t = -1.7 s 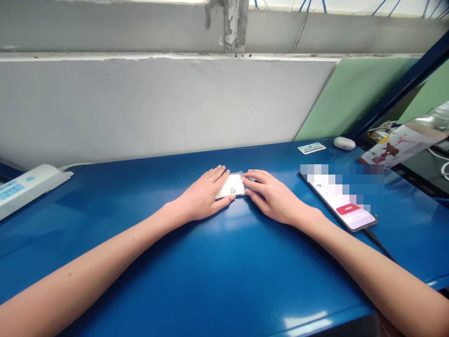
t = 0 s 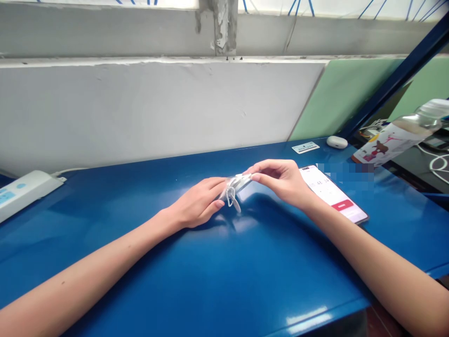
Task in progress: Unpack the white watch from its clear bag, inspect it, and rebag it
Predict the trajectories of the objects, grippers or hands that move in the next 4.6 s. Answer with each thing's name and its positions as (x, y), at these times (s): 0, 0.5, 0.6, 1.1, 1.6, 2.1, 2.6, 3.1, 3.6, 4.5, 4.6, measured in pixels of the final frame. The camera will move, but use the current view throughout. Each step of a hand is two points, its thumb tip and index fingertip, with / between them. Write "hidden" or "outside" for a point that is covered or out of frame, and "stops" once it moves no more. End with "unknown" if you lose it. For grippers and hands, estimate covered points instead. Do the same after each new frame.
clear plastic bag with white card: (236, 185) (245, 197) (244, 198) (244, 199) (244, 199) (241, 198) (241, 197) (242, 196) (241, 197) (240, 196) (239, 194)
left hand: (225, 205)/(237, 184) (229, 203)/(227, 167) (229, 204)/(229, 169) (229, 202)/(232, 180) (233, 211)/(229, 178) (234, 213)/(229, 177) (235, 219)/(228, 176) (235, 219)/(230, 176) (234, 218)/(228, 175) (232, 213)/(230, 174) (228, 206)/(230, 175)
right hand: (251, 177)/(250, 176) (249, 174)/(246, 174) (249, 176)/(244, 174) (252, 180)/(245, 178) (254, 215)/(243, 176) (251, 215)/(244, 172) (255, 219)/(245, 171) (258, 217)/(246, 173) (256, 215)/(245, 172) (252, 209)/(242, 171) (252, 197)/(245, 171)

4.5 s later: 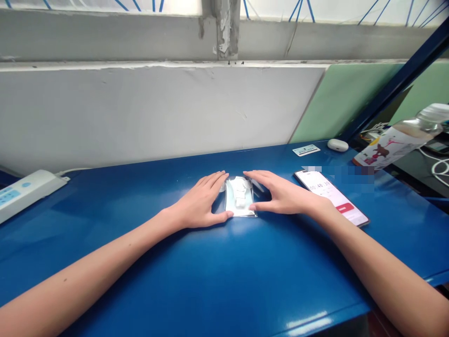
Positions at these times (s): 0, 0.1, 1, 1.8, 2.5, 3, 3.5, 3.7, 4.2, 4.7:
left hand: (233, 214)/(231, 176) (229, 207)/(230, 176) (232, 212)/(226, 184) (231, 204)/(226, 180) (227, 208)/(234, 177) (229, 210)/(229, 182) (231, 209)/(229, 182) (231, 209)/(228, 183) (230, 208)/(232, 182) (231, 209)/(232, 182)
right hand: (252, 210)/(243, 173) (252, 198)/(245, 173) (257, 204)/(247, 174) (258, 208)/(248, 176) (255, 177)/(246, 175) (254, 209)/(249, 173) (253, 207)/(248, 174) (252, 207)/(249, 174) (252, 201)/(248, 174) (251, 203)/(248, 174)

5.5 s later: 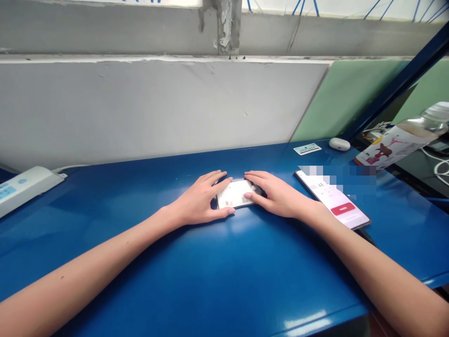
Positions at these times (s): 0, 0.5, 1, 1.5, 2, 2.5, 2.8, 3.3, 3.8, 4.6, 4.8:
white wristwatch: hidden hidden hidden hidden hidden hidden hidden hidden (256, 188) (262, 169) (272, 155)
left hand: (233, 213)/(232, 180) (232, 212)/(232, 183) (231, 212)/(232, 184) (227, 208)/(228, 184) stops
right hand: (246, 195)/(244, 177) (255, 190)/(241, 176) (259, 185)/(242, 180) (257, 192)/(245, 183) (250, 196)/(244, 191) (254, 191)/(249, 187) (252, 196)/(247, 181) (250, 193)/(249, 186) (252, 197)/(246, 184) (267, 172)/(261, 166) (278, 157)/(271, 150)

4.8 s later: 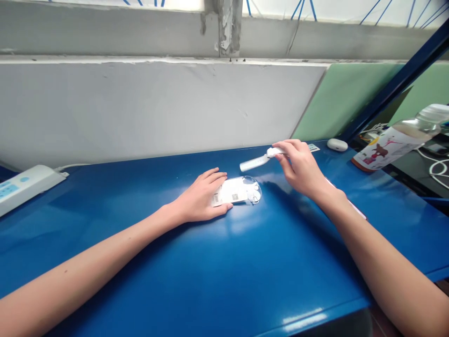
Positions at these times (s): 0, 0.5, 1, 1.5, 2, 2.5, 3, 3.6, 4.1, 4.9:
clear plastic bag with white card: (235, 191) (234, 192) (222, 190) stops
white wristwatch: (271, 154) (255, 164) (254, 179) (230, 162) (229, 166) (232, 164) (232, 166) (235, 159) (235, 162) (236, 164)
left hand: (230, 207)/(229, 181) (230, 198)/(225, 165) (242, 207)/(243, 195) (247, 189)/(261, 201) (243, 194)/(256, 207) (242, 193)/(254, 204) (243, 193)/(258, 203) (246, 194)/(255, 199) (248, 197)/(252, 200) (253, 202)/(259, 204)
right hand: (277, 156)/(270, 149) (264, 167)/(254, 157) (248, 186)/(253, 178) (224, 142)/(212, 160) (223, 158)/(207, 169) (234, 149)/(208, 166) (234, 153)/(210, 169) (231, 146)/(226, 162) (226, 164)/(211, 165) (229, 163)/(214, 160)

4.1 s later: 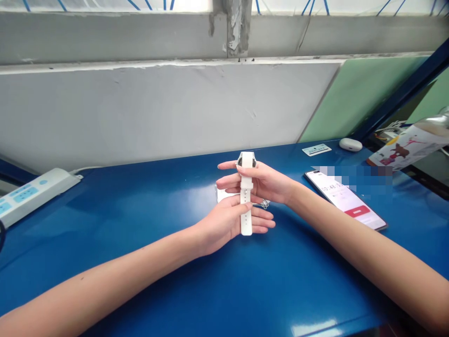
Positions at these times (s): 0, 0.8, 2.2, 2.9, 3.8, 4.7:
clear plastic bag with white card: (232, 195) (232, 195) (232, 195) (232, 195) (232, 195) (247, 193)
white wristwatch: (246, 165) (247, 167) (247, 178) (247, 177) (251, 180) (270, 180)
left hand: (259, 201)/(264, 204) (266, 206)/(271, 208) (267, 198)/(269, 204) (257, 194)/(268, 205) (237, 189)/(246, 176) (244, 205)/(244, 182)
right hand: (237, 167)/(222, 168) (239, 166)/(224, 162) (243, 151)/(221, 166) (259, 136)/(225, 164) (261, 189)/(252, 170) (281, 184)/(271, 180)

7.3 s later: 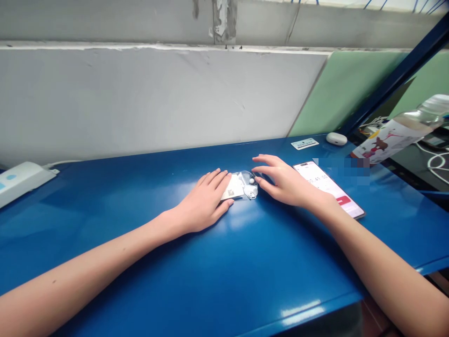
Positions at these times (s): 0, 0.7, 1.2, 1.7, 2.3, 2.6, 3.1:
left hand: (233, 201)/(233, 177) (232, 199)/(233, 178) (232, 201)/(232, 179) (232, 200)/(233, 179) (232, 199)/(234, 178) (232, 200)/(234, 179) (232, 202)/(241, 181)
right hand: (258, 179)/(251, 175) (245, 193)/(240, 185) (247, 188)/(238, 186) (247, 189)/(235, 187) (242, 197)/(233, 192) (244, 191)/(237, 186) (252, 184)/(239, 180)

